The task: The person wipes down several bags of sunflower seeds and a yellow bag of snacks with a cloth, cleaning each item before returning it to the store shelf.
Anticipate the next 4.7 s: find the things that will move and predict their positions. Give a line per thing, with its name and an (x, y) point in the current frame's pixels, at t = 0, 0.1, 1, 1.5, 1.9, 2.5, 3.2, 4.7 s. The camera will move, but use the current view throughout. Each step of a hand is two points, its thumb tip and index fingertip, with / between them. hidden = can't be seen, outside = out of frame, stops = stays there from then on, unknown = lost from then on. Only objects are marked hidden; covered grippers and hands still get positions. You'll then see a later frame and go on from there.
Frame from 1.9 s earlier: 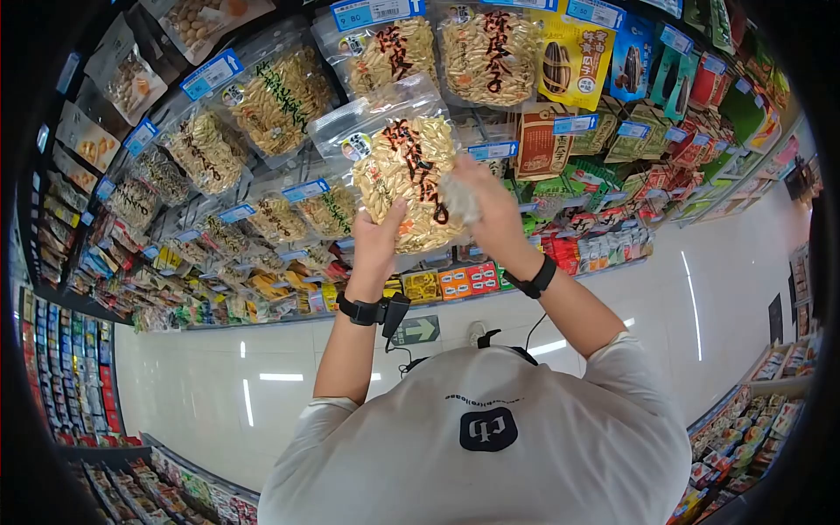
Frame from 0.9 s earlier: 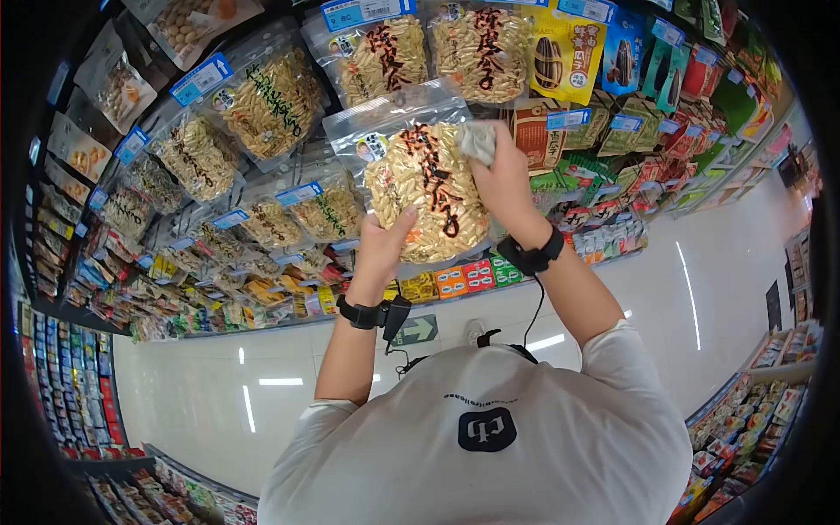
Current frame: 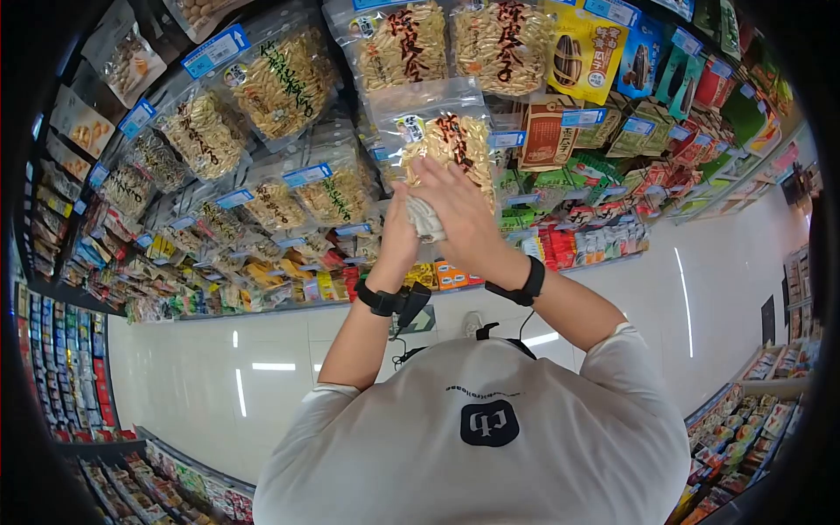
clear bag of sunflower seeds with red lettering: (438, 157) (433, 164) (410, 173) (378, 172) (374, 172) (381, 178) (380, 178) (435, 202)
grey-white cleaning cloth: (424, 218) (443, 172) (441, 241) (454, 254) (479, 199) (484, 163) (490, 159) (508, 226)
left hand: (396, 180)/(428, 182) (400, 182)/(430, 178) (384, 180)/(423, 175) (341, 177)/(384, 159) (331, 184)/(369, 162) (356, 197)/(368, 180) (362, 204)/(374, 191) (397, 241)/(371, 206)
right hand: (446, 199)/(434, 168) (443, 193)/(427, 159) (447, 240)/(420, 229) (472, 259)/(443, 258) (489, 207)/(474, 181) (467, 160)/(476, 148) (471, 171)/(471, 150) (473, 233)/(489, 197)

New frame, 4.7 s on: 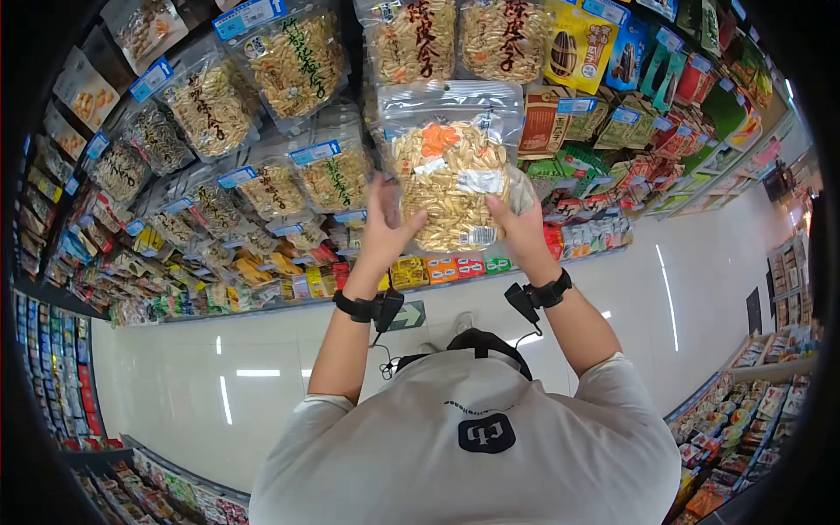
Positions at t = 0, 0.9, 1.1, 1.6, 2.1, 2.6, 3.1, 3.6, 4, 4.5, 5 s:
clear bag of sunflower seeds with red lettering: (450, 171) (459, 189) (464, 186) (481, 187) (472, 181) (468, 182) (460, 145) (446, 136) (439, 133) (408, 124) (410, 134)
grey-white cleaning cloth: (520, 192) (487, 153) (502, 143) (473, 148) (475, 115) (503, 90) (445, 189) (456, 188) (491, 151) (475, 182) (488, 170)
left hand: (413, 208)/(386, 177) (444, 224)/(426, 196) (441, 226)/(425, 199) (450, 222)/(437, 193) (451, 215)/(436, 190) (450, 220)/(438, 192) (450, 199)/(435, 178) (442, 181)/(423, 162) (436, 170)/(417, 153) (407, 161)/(396, 148) (399, 170)/(388, 160)
right hand: (489, 197)/(500, 167) (491, 163)/(491, 121) (504, 147)/(507, 114) (487, 149)/(478, 122) (478, 126)/(478, 102) (500, 105)/(502, 80) (462, 180)/(440, 154) (485, 163)/(475, 136) (484, 176)/(473, 156) (483, 191)/(463, 163) (496, 183)/(486, 145)

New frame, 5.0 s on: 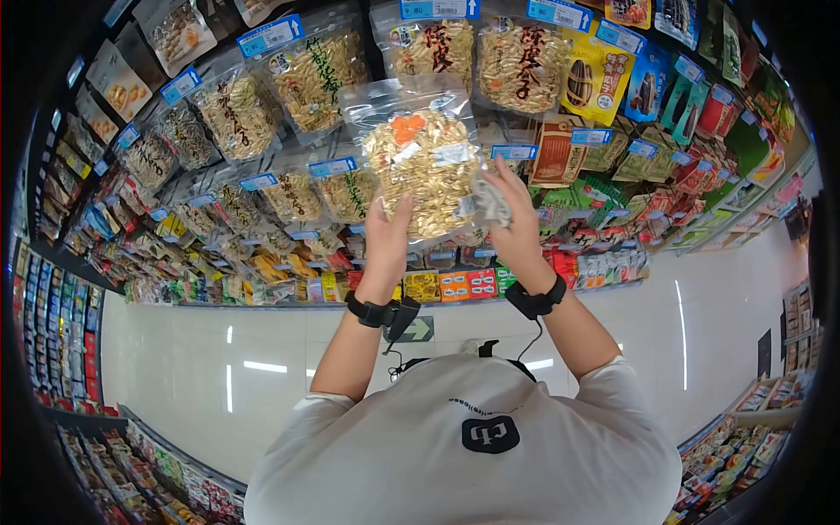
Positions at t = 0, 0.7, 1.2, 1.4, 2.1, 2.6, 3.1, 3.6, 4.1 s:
clear bag of sunflower seeds with red lettering: (417, 160) (413, 203) (394, 196) (404, 204) (424, 207) (382, 192) (482, 140) (451, 134) (452, 111)
grey-white cleaning cloth: (488, 201) (436, 271) (449, 271) (490, 266) (524, 218) (488, 219) (506, 201) (509, 154) (511, 123)
left hand: (403, 195)/(396, 183) (398, 234)/(421, 227) (384, 233)/(418, 213) (392, 231)/(429, 209) (423, 225)/(444, 206) (412, 215)/(417, 199) (451, 216)/(445, 166) (434, 148)/(421, 131) (412, 75)/(393, 35)
right hand: (496, 213)/(487, 176) (440, 275)/(413, 261) (466, 269)/(441, 246) (492, 270)/(466, 253) (531, 228)/(525, 187) (488, 240)/(474, 210) (473, 199)/(493, 164) (479, 157)/(490, 138) (483, 124)/(486, 109)

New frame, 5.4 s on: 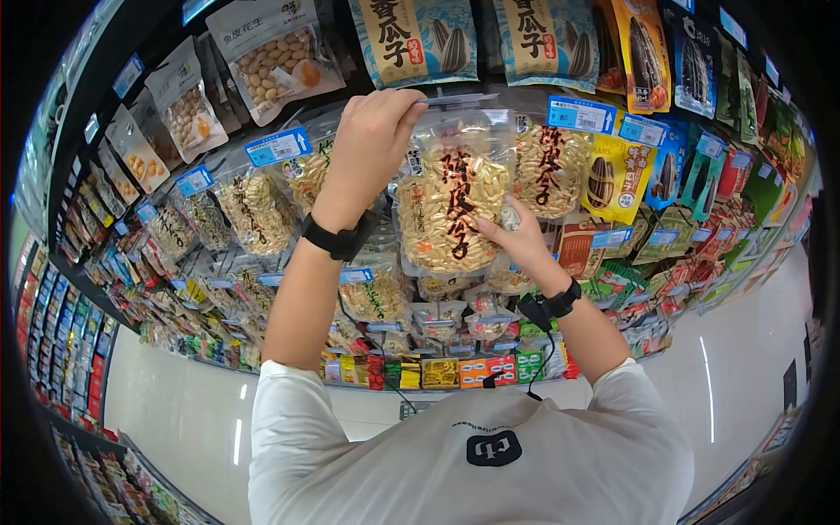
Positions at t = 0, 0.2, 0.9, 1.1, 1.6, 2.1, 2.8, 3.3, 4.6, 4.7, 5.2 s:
clear bag of sunflower seeds with red lettering: (454, 193) (452, 191) (448, 179) stops
grey-white cleaning cloth: (508, 217) (507, 211) (508, 200) (551, 243) (568, 455) (593, 461) (621, 466) (610, 453) (635, 416) (638, 414) (626, 419)
blue price tag holder: (454, 100) (449, 101) (452, 120) stops
left hand: (422, 108)/(419, 97) (423, 111)/(421, 100) (413, 198)/(407, 171) (398, 304)/(397, 291) (392, 460)/(392, 458) (399, 467)/(401, 468) (437, 516)/(434, 515) (423, 502)/(422, 500) (423, 477)/(424, 475) (416, 477)/(417, 475) (393, 455)/(394, 455)
right hand: (478, 222)/(499, 196) (476, 215)/(496, 193) (484, 208)/(506, 192) (530, 246)/(546, 226) (565, 460)/(576, 446) (575, 509)/(576, 507) (617, 474)/(617, 469) (609, 455)/(610, 457) (627, 420)/(630, 422) (630, 415)/(630, 418) (620, 415)/(616, 422)

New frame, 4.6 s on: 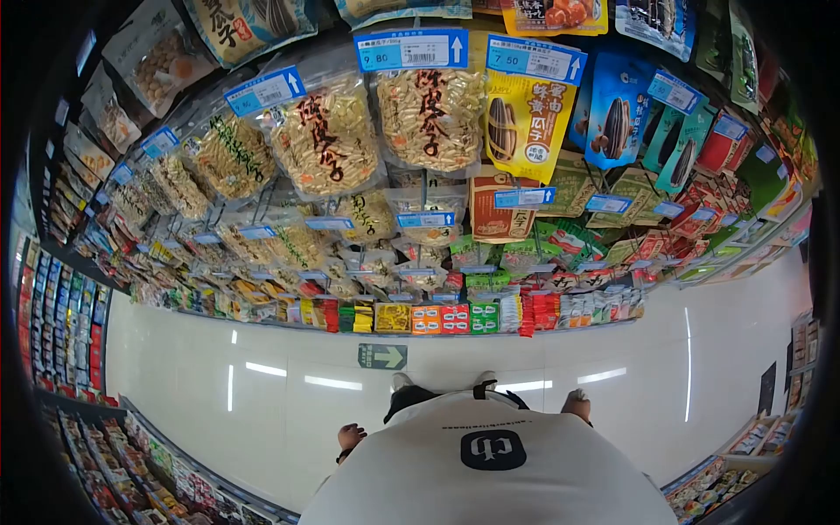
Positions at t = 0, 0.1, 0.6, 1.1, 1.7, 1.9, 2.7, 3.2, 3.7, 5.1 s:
clear bag of sunflower seeds with red lettering: (430, 115) (430, 115) (430, 115) (430, 115) (434, 108) (432, 106) (439, 140) (426, 203) (436, 239) (453, 249)
grey-white cleaning cloth: (577, 395) (580, 393) (567, 396) (616, 244) (467, 141) (463, 139) (487, 145) (510, 195) (460, 203) (393, 259)
left hand: (353, 425)/(356, 422) (350, 423)/(353, 421) (322, 401)/(325, 401) (254, 259)/(258, 255) (389, 134)/(370, 119) (388, 132)/(365, 117) (388, 145)/(372, 128) (399, 233)/(392, 203) (417, 272)/(412, 240) (431, 288)/(425, 257)
right hand: (568, 397)/(571, 399) (571, 393)/(571, 396) (561, 390)/(557, 396) (607, 251)/(620, 234) (458, 138)/(471, 126) (455, 135)/(467, 123) (480, 135)/(486, 123) (498, 192)/(509, 171) (476, 223)/(460, 180) (423, 253)/(399, 226)

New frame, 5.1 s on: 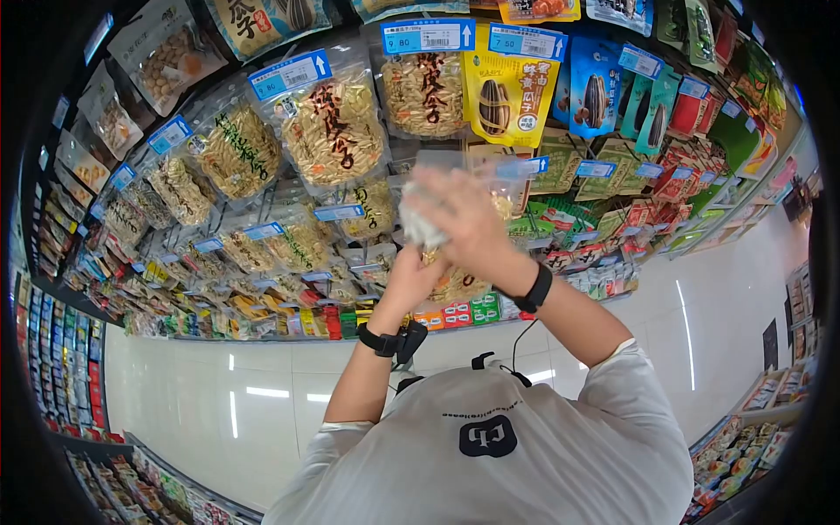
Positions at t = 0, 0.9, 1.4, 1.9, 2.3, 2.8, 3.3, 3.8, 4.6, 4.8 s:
clear bag of sunflower seeds with red lettering: (459, 226) (432, 205) (408, 185) (407, 182) (430, 182) (416, 183) (438, 172) (459, 181) (426, 170) (410, 178)
grey-white cleaning cloth: (421, 220) (450, 217) (459, 218) (486, 211) (487, 179) (497, 199) (515, 185) (458, 170) (439, 232) (444, 266)
left hand: (451, 254)/(441, 228) (431, 227)/(420, 205) (409, 210)/(396, 196) (394, 196)/(385, 186) (420, 199)/(411, 186) (403, 202)/(396, 191) (453, 247)/(429, 206) (469, 259)/(453, 217) (435, 247)/(415, 198) (394, 208)/(423, 202)
right hand: (446, 214)/(426, 187) (477, 215)/(458, 183) (478, 227)/(462, 196) (494, 226)/(480, 192) (501, 192)/(494, 162) (492, 207)/(498, 186) (508, 190)/(516, 172) (470, 189)/(453, 153) (453, 238)/(425, 202) (457, 261)/(423, 248)

